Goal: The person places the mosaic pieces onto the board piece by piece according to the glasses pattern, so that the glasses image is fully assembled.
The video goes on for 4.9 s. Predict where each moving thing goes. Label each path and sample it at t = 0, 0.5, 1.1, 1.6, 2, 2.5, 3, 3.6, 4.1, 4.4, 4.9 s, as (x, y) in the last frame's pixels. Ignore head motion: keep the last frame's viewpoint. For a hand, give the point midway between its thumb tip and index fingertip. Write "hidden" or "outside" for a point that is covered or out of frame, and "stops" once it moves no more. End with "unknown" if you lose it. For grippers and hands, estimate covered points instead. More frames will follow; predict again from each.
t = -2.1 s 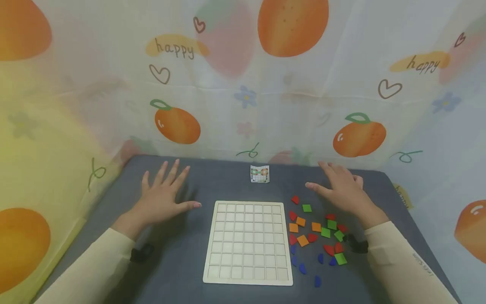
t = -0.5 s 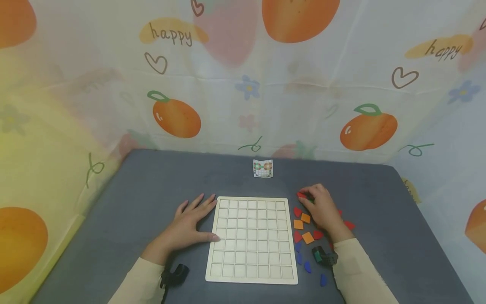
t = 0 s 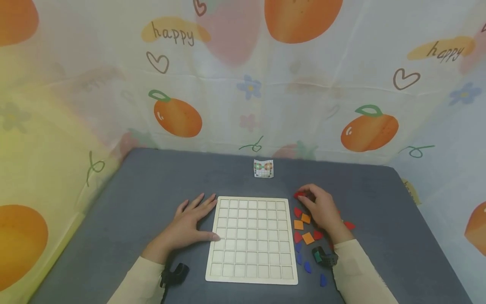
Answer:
red quarter-circle tile: (298, 194) (286, 192) (247, 200) (226, 208) (224, 211) stops
right hand: (293, 194) (281, 191) (243, 198) (222, 205) (220, 208) (217, 209) (217, 209) (229, 189) (252, 183) (278, 185) (317, 183)

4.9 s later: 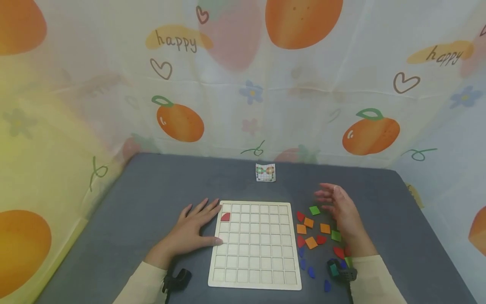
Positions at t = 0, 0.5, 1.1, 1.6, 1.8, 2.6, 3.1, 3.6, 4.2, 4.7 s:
green square tile: (314, 210) (314, 210) (316, 209) (317, 210) (318, 210) (304, 206) (285, 210) (255, 215) (237, 216) (235, 217)
right hand: (319, 186) (310, 199) (307, 209) (306, 208) (306, 208) (300, 202) (282, 207) (251, 212) (232, 212) (232, 208)

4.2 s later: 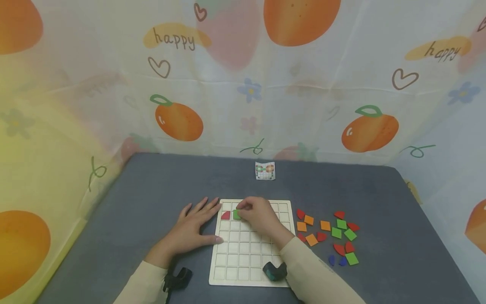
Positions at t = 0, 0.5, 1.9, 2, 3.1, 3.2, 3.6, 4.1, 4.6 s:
right hand: (232, 210) (231, 207) (270, 193) (280, 190) (296, 200) (294, 204) (292, 211) (294, 208) (293, 204)

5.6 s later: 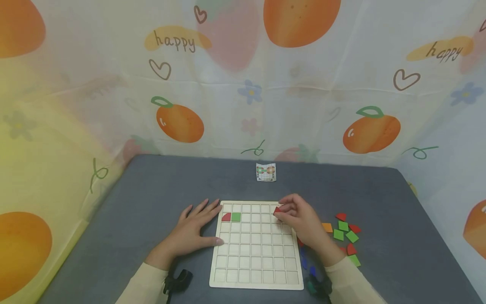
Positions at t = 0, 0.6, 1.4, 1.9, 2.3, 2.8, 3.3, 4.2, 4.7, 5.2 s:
red quarter-circle tile: (277, 212) (253, 214) (245, 217) stops
right hand: (271, 209) (249, 213) (241, 212) (241, 209) (253, 201) (279, 197) (309, 195) (339, 201) (332, 214) (332, 210)

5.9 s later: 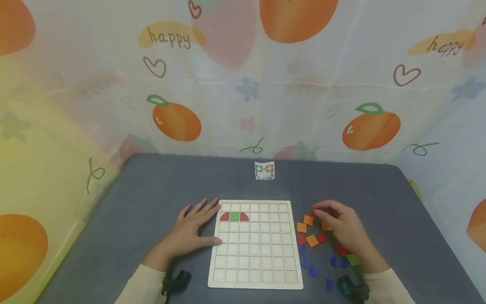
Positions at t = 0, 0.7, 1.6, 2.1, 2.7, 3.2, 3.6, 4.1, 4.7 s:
red quarter-circle tile: (314, 213) (283, 218) (265, 217) stops
right hand: (308, 209) (278, 215) (262, 213) (260, 212) (271, 202) (292, 199) (310, 198) (311, 205) (305, 218)

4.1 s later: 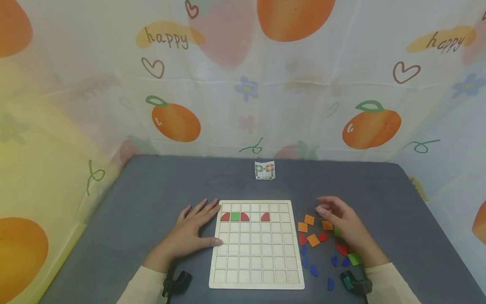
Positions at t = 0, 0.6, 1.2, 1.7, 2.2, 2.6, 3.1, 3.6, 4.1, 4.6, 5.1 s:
orange square tile: (309, 220) (309, 219) (311, 218) (313, 218) (312, 214) (306, 212) (289, 210) (276, 215) stops
right hand: (311, 204) (305, 218) (305, 217) (306, 216) (307, 212) (302, 209) (286, 208) (272, 211) (271, 210) (272, 205) (286, 196)

